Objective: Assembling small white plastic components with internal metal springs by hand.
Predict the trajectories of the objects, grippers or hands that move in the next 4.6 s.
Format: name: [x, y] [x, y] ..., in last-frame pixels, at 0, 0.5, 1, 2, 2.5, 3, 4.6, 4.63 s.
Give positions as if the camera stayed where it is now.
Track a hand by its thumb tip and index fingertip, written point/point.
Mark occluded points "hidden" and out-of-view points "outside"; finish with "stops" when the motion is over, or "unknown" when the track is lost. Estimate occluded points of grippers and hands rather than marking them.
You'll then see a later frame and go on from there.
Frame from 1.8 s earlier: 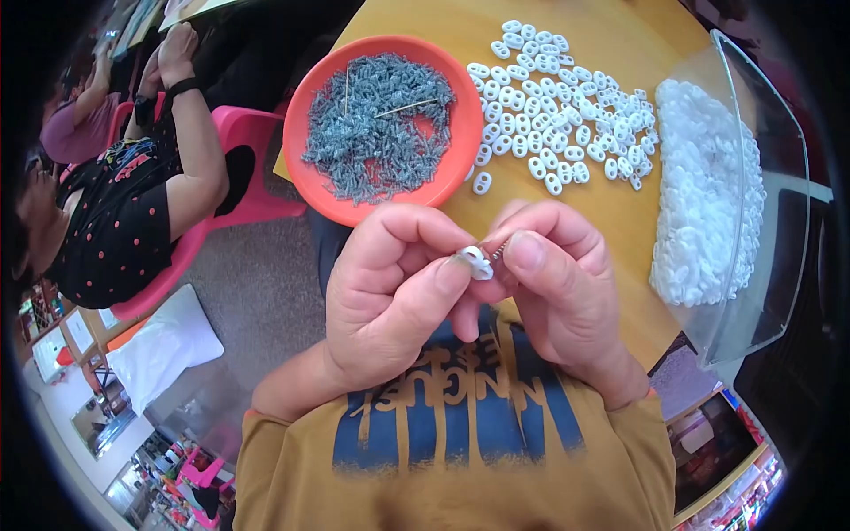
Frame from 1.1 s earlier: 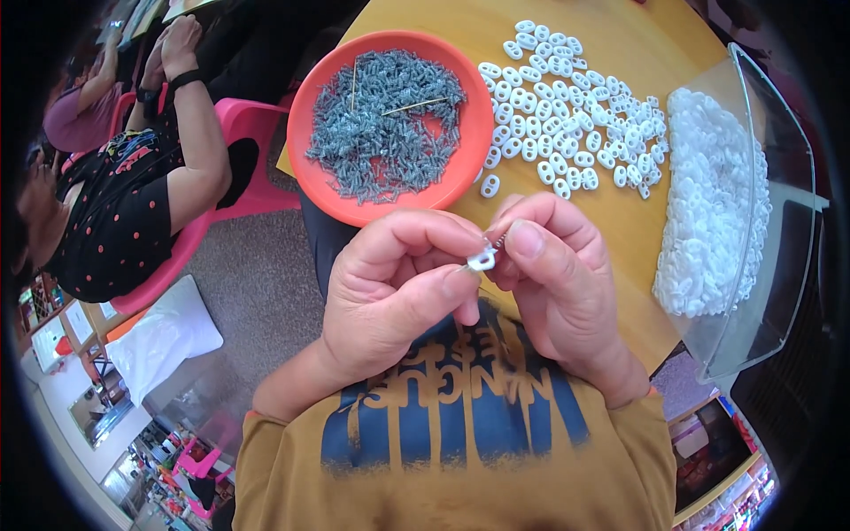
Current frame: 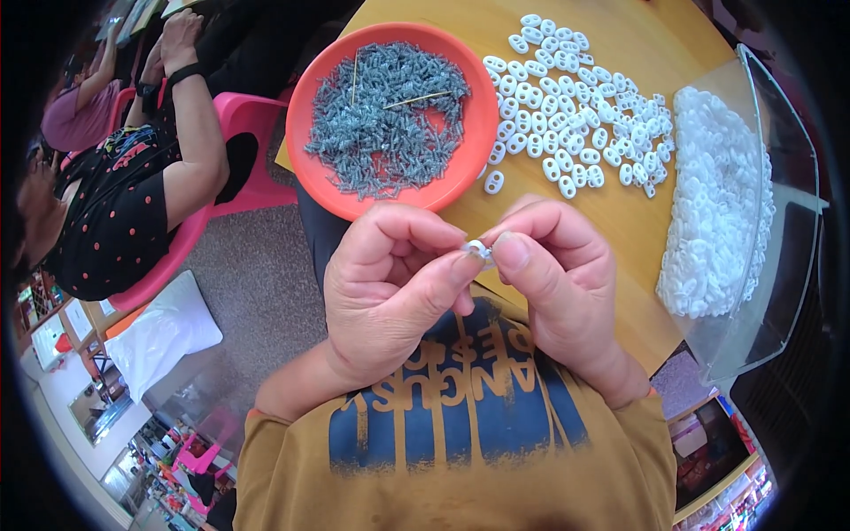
white plastic two-hole insert: [477, 252] [481, 248] [483, 252] [497, 252] [485, 254] [443, 240] [367, 247] [366, 248]
small metal spring: [489, 251] [491, 249] hidden hidden hidden [458, 236] [379, 241] [378, 242]
left hand: [464, 263]/[448, 233] [467, 259]/[463, 233] [469, 265]/[463, 237] [486, 261]/[483, 245] [474, 253]/[476, 244] [428, 238]/[434, 226] [353, 249]/[360, 236] [352, 249]/[359, 236]
right hand: [514, 245]/[499, 245] [511, 248]/[500, 246] [502, 255]/[500, 256] [512, 249]/[518, 252] [505, 254]/[511, 258] [510, 208]/[516, 194] [460, 225]/[455, 214] [461, 227]/[456, 216]

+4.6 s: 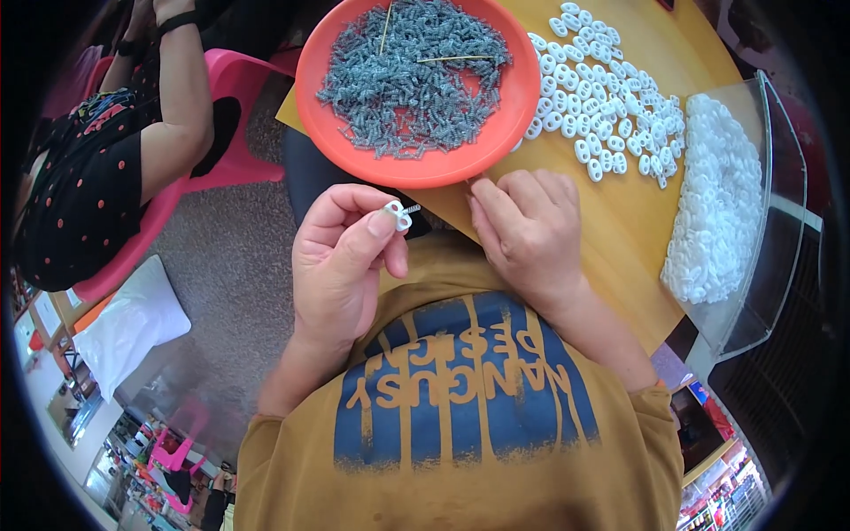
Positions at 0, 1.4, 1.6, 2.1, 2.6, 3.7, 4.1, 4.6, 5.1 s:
white plastic two-hole insert: [397, 216] [583, 233] [568, 231] [540, 232] [548, 234] [558, 231] [554, 230] [554, 238] [560, 249]
small metal spring: [412, 210] [600, 237] [585, 234] [558, 232] [562, 232] hidden hidden hidden hidden
white oval plastic shell: hidden [617, 226] [608, 230] [578, 217] [580, 224] [577, 218] [575, 220] [570, 222] [572, 233]
left hand: [381, 217]/[388, 203] [574, 226]/[566, 213] [560, 223]/[551, 210] [528, 229]/[530, 206] [535, 230]/[537, 209] [545, 230]/[546, 207] [543, 230]/[545, 205] [541, 238]/[541, 199] [545, 251]/[549, 213]
right hand: [488, 201]/[487, 189] [627, 225]/[604, 199] [613, 234]/[593, 204] [600, 220]/[569, 189] [593, 236]/[572, 200] [579, 241]/[586, 201] [559, 255]/[583, 202] [553, 263]/[574, 204] [551, 270]/[572, 216]

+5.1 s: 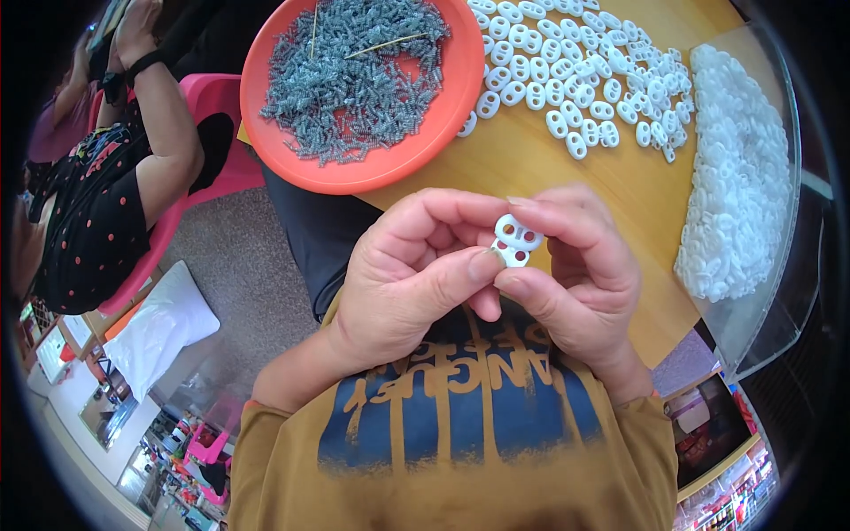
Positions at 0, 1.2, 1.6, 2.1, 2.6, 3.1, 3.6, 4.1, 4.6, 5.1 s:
white plastic two-hole insert: [510, 252] [509, 252] [509, 247] [522, 269] [513, 272] [525, 276] [532, 185] hidden hidden hidden
white oval plastic shell: [518, 234] [518, 238] [517, 235] [525, 254] [518, 261] [529, 261] [536, 176] hidden hidden hidden
left hand: [488, 256]/[501, 207] [492, 265]/[509, 213] [490, 261]/[506, 219] [496, 284]/[509, 229] [497, 289]/[510, 235] [495, 285]/[515, 236] [513, 172]/[518, 142] unknown
right hand: [502, 277]/[519, 211] [511, 271]/[516, 215] [512, 263]/[511, 214] [509, 295]/[521, 229] [510, 293]/[519, 242] [506, 303]/[531, 232] [547, 246]/[570, 176] [530, 228]/[526, 200] [481, 297]/[481, 283] [473, 299]/[471, 290]

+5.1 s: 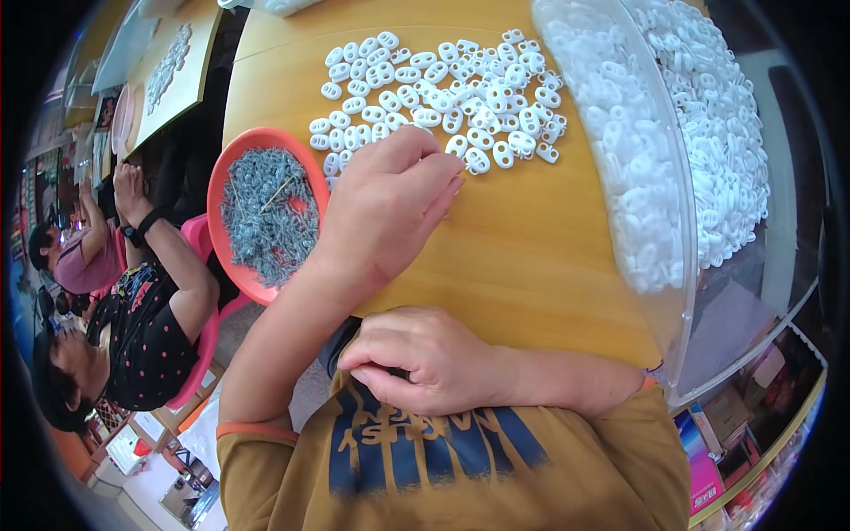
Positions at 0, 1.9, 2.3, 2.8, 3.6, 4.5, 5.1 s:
white plastic two-hole insert: hidden [359, 331] [350, 328] [336, 337] [334, 336] [278, 334] [284, 325]
left hand: [451, 184]/[451, 170] [343, 332]/[346, 310] [338, 336]/[343, 317] [327, 338]/[325, 323] [325, 338]/[330, 326] [273, 340]/[268, 317] [277, 332]/[273, 311]
right hand: [366, 369]/[355, 365] [377, 334]/[356, 319] [361, 335]/[361, 328] [293, 215]/[288, 211] [281, 211]/[291, 204] [267, 327]/[280, 323] [275, 317]/[286, 316]

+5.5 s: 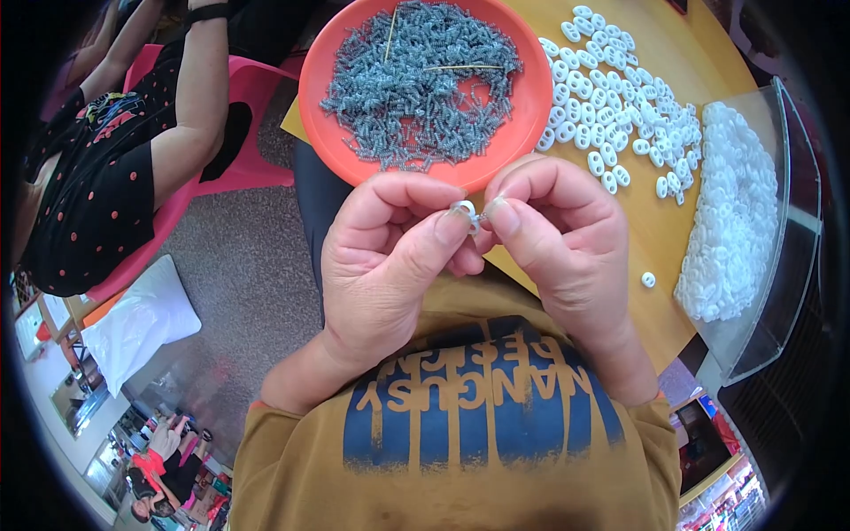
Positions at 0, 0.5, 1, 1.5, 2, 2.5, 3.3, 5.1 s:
white plastic two-hole insert: [466, 216] [475, 221] [481, 223] [466, 223] [500, 203] [496, 237] stops
small metal spring: [482, 218] [487, 223] hidden hidden hidden hidden [509, 237] [514, 236]
left hand: [451, 223]/[448, 192] [458, 228]/[457, 201] [466, 232]/[465, 207] [454, 226]/[449, 210] [484, 222]/[481, 198] [473, 245]/[481, 211] stops
right hand: [500, 209]/[501, 210] [498, 213]/[501, 213] [499, 215]/[500, 217] [495, 227]/[492, 229] [518, 214]/[513, 216] [525, 239]/[519, 234] [518, 242]/[515, 236] [518, 257]/[513, 234]

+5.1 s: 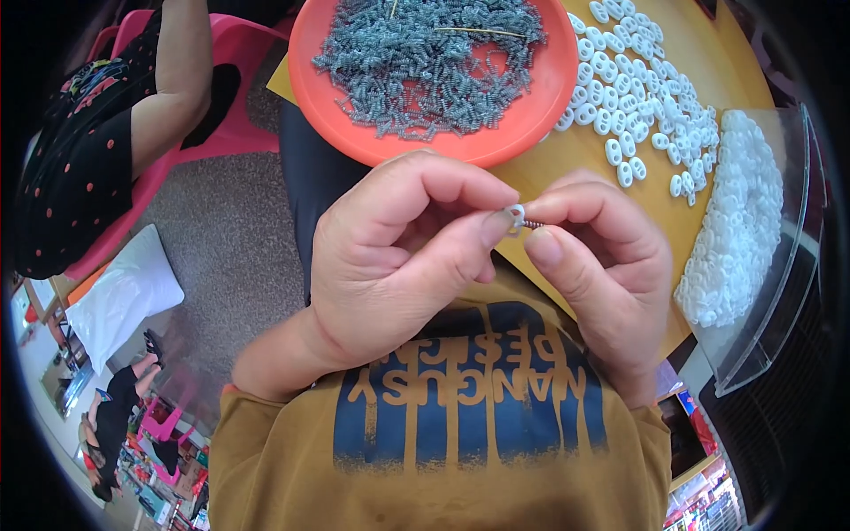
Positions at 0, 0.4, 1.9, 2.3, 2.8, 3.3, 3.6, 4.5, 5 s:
white plastic two-hole insert: [514, 219] [517, 219] [521, 217] [528, 216] [553, 246] [560, 266] [535, 258] [540, 255] [549, 250]
small metal spring: [533, 224] [536, 225] hidden [548, 223] [565, 252] [573, 272] [551, 265] [561, 264] [568, 256]
white oval plastic shell: [656, 281] [656, 281] [656, 281] [651, 279] [646, 277] [617, 285] [588, 291] [598, 260] [597, 253]
left hand: [489, 226]/[501, 197] [496, 226]/[502, 197] [500, 223]/[508, 195] [502, 217]/[509, 189] [540, 242]/[544, 217] [546, 260]/[551, 238] [521, 256]/[526, 228] [521, 254]/[532, 216] [529, 243]/[546, 209]
right hand: [534, 248]/[530, 221] [563, 227]/[538, 208] [530, 228]/[538, 218] [580, 246]/[598, 219] [643, 292]/[665, 271] [644, 270]/[653, 254] [616, 267]/[583, 258] [619, 273]/[599, 226] [621, 266]/[599, 235]

